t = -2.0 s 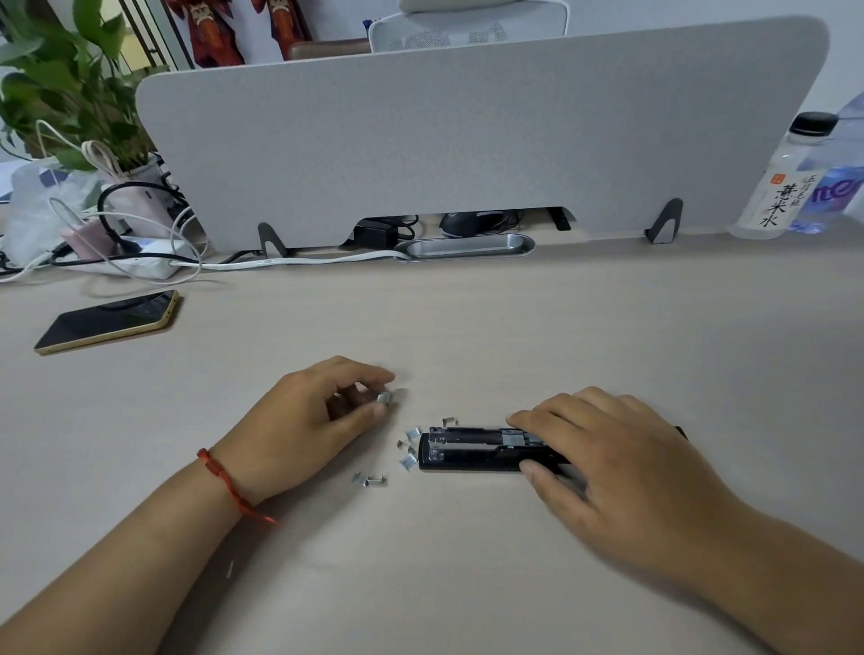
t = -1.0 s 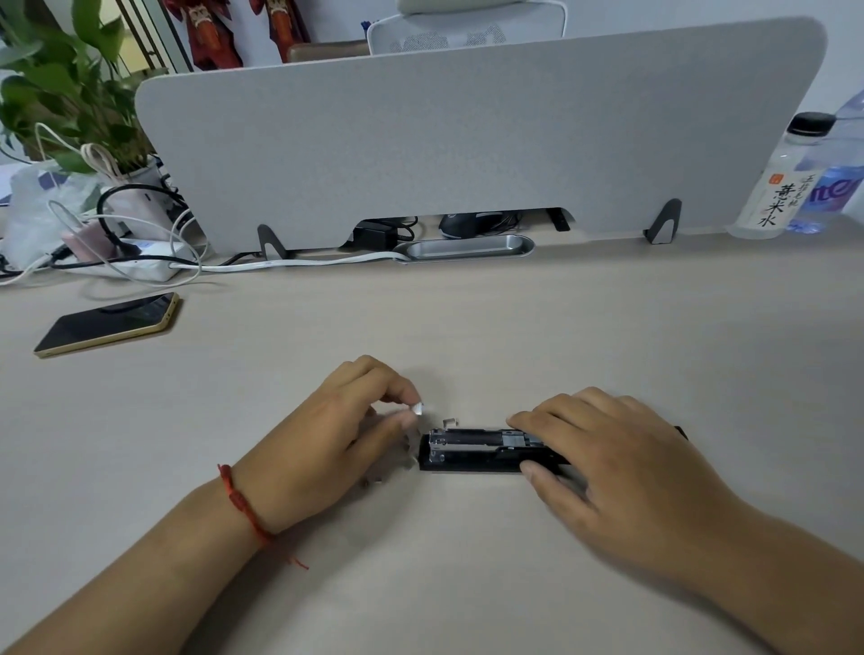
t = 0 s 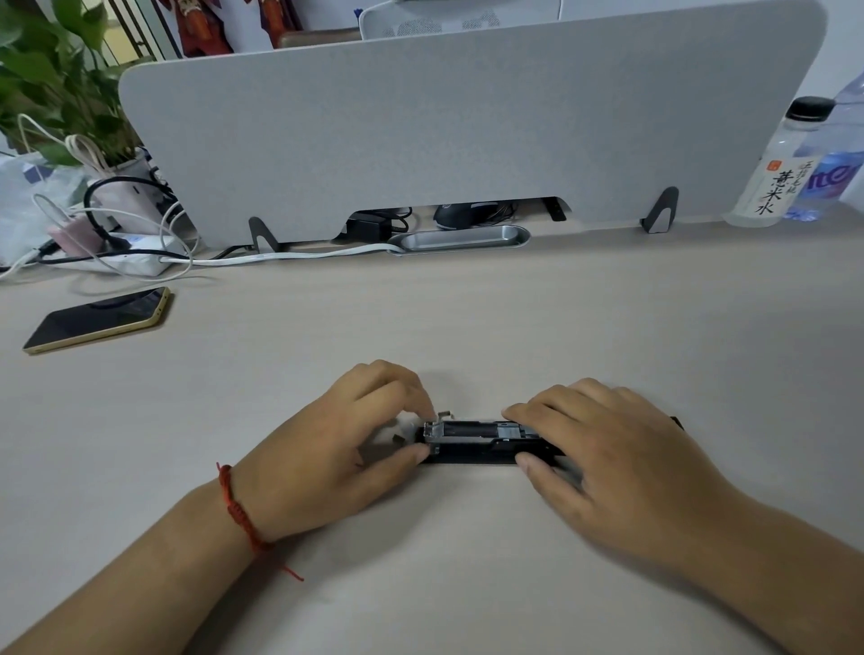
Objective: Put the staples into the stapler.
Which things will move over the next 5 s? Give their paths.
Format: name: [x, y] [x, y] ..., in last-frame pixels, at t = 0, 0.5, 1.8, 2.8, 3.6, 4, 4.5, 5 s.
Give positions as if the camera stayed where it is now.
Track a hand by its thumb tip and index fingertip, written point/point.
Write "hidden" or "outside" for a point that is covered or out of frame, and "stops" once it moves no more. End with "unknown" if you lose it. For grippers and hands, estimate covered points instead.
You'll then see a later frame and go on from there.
short staple strip: [404, 456] [404, 456] [404, 456] [408, 437] [387, 394] [397, 391] [434, 420] [438, 427]
left hand: [419, 444]/[430, 417] [420, 440]/[434, 423] [340, 432]/[386, 421] [402, 447]/[410, 430] [390, 403]/[404, 384] [400, 399]/[409, 373] [434, 429]/[437, 414] [438, 435]/[442, 417]

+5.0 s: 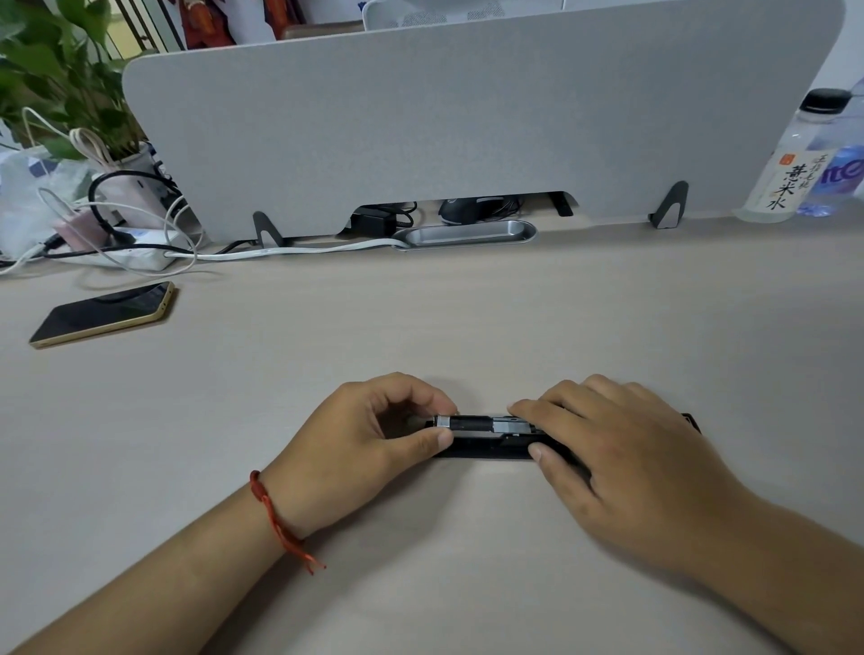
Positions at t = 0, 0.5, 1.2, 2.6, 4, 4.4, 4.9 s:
left hand: [444, 431]/[447, 413] [427, 447]/[442, 423] [443, 445]/[465, 384] [379, 449]/[379, 441] [377, 417]/[389, 411] [379, 414]/[413, 393] [386, 413]/[419, 396]

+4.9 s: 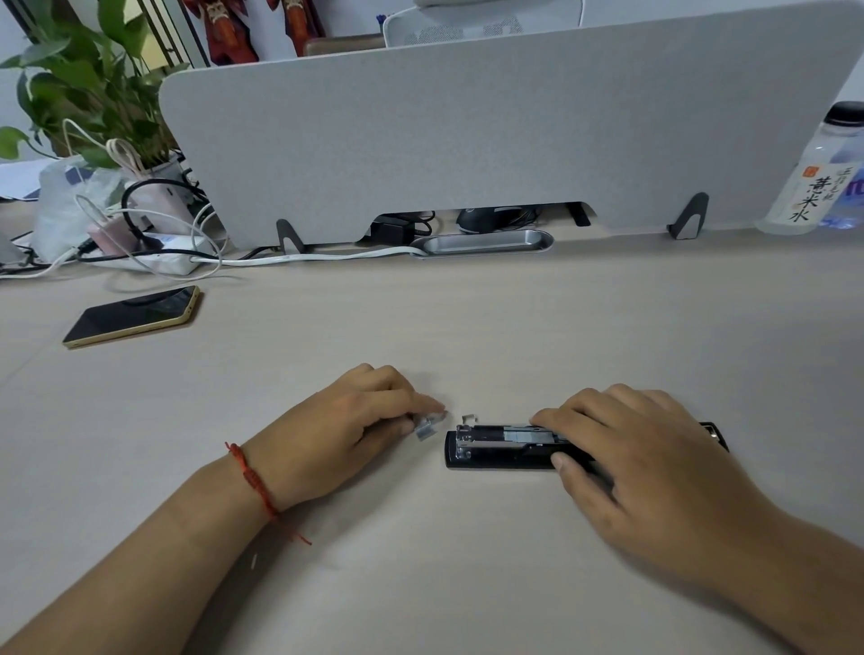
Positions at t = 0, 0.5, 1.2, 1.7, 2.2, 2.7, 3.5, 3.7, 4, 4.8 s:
short staple strip: [435, 416] [416, 408] [468, 426] [466, 430] hidden hidden hidden hidden hidden hidden
short staple strip: [424, 431] [424, 431] hidden hidden hidden hidden [438, 430] [442, 423] [443, 423] [467, 430]
left hand: [406, 419]/[438, 403] [401, 410]/[417, 397] [465, 430]/[472, 422] [466, 439]/[472, 426] [460, 460]/[466, 434] [474, 460]/[491, 429] [434, 446]/[434, 416] [439, 431]/[454, 405] [441, 426]/[443, 420] [456, 435]/[468, 431]

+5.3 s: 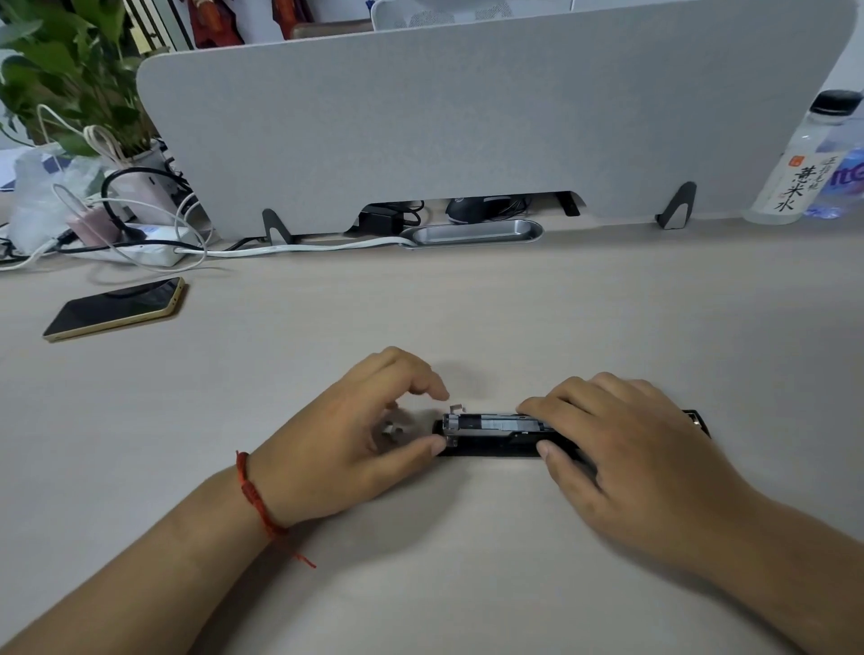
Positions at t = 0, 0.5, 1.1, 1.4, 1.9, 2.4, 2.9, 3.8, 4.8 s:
short staple strip: hidden hidden [398, 432] [397, 434] [410, 416] [425, 410] [449, 417] hidden hidden
short staple strip: hidden hidden [387, 427] [387, 427] hidden hidden hidden hidden [411, 416]
left hand: [436, 436]/[442, 399] [444, 436]/[471, 381] [357, 438]/[387, 418] [396, 441]/[402, 427] [399, 418]/[407, 405] [422, 413]/[427, 402] [447, 424]/[453, 415] [434, 427]/[459, 382] [403, 417]/[403, 411]

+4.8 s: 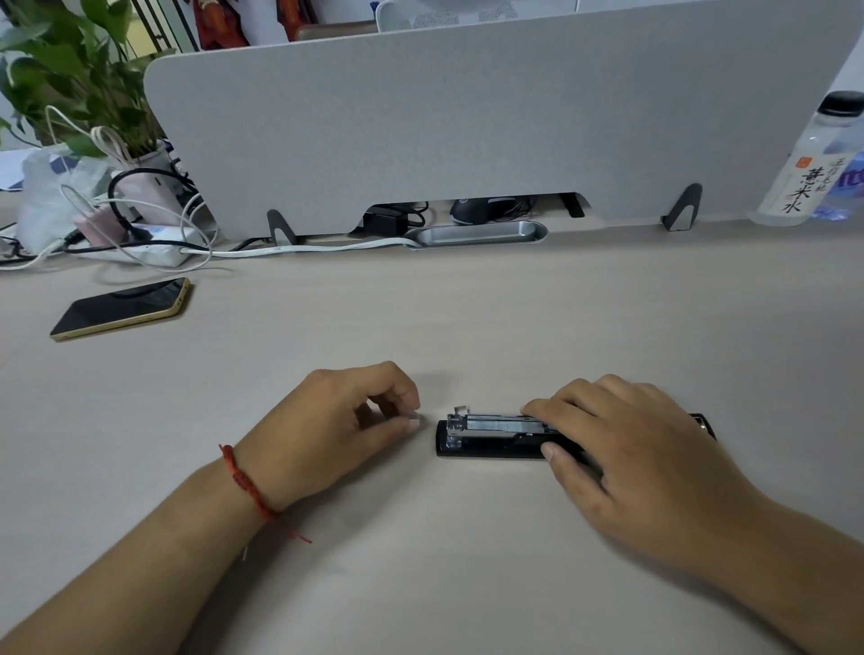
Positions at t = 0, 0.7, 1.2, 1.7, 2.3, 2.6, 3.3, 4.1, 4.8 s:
short staple strip: [416, 417] [429, 419] [421, 420] [424, 413] [455, 416] [456, 419] hidden hidden hidden
left hand: [407, 418]/[408, 412] [427, 425]/[440, 410] [411, 425]/[423, 418] [419, 422]/[421, 395] [448, 420]/[457, 417] [449, 423]/[458, 419] [442, 435]/[453, 419] [446, 408]/[473, 395] [424, 392]/[427, 388]

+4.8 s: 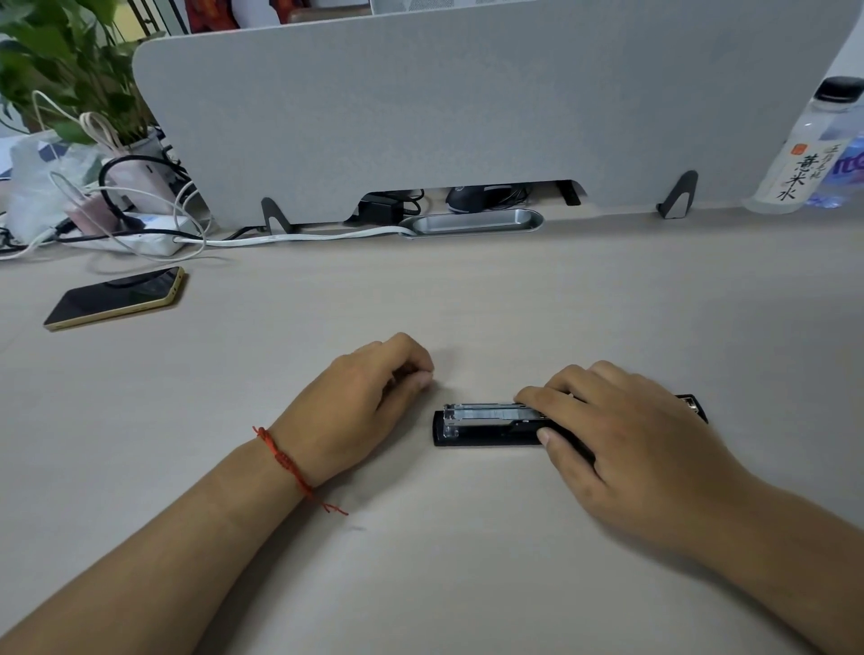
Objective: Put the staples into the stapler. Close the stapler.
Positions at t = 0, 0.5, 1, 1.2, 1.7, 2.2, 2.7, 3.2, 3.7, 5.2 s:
short staple strip: hidden hidden hidden [408, 359] [402, 357] [405, 356] [411, 391] [416, 388] [451, 404] hidden
left hand: [420, 378]/[423, 375] [414, 377]/[415, 372] [409, 370]/[412, 369] [399, 360]/[412, 337] [398, 357]/[409, 333] [406, 365]/[412, 349] [413, 410]/[419, 380] [412, 392]/[416, 384] [445, 407]/[450, 399] [455, 426]/[458, 394]

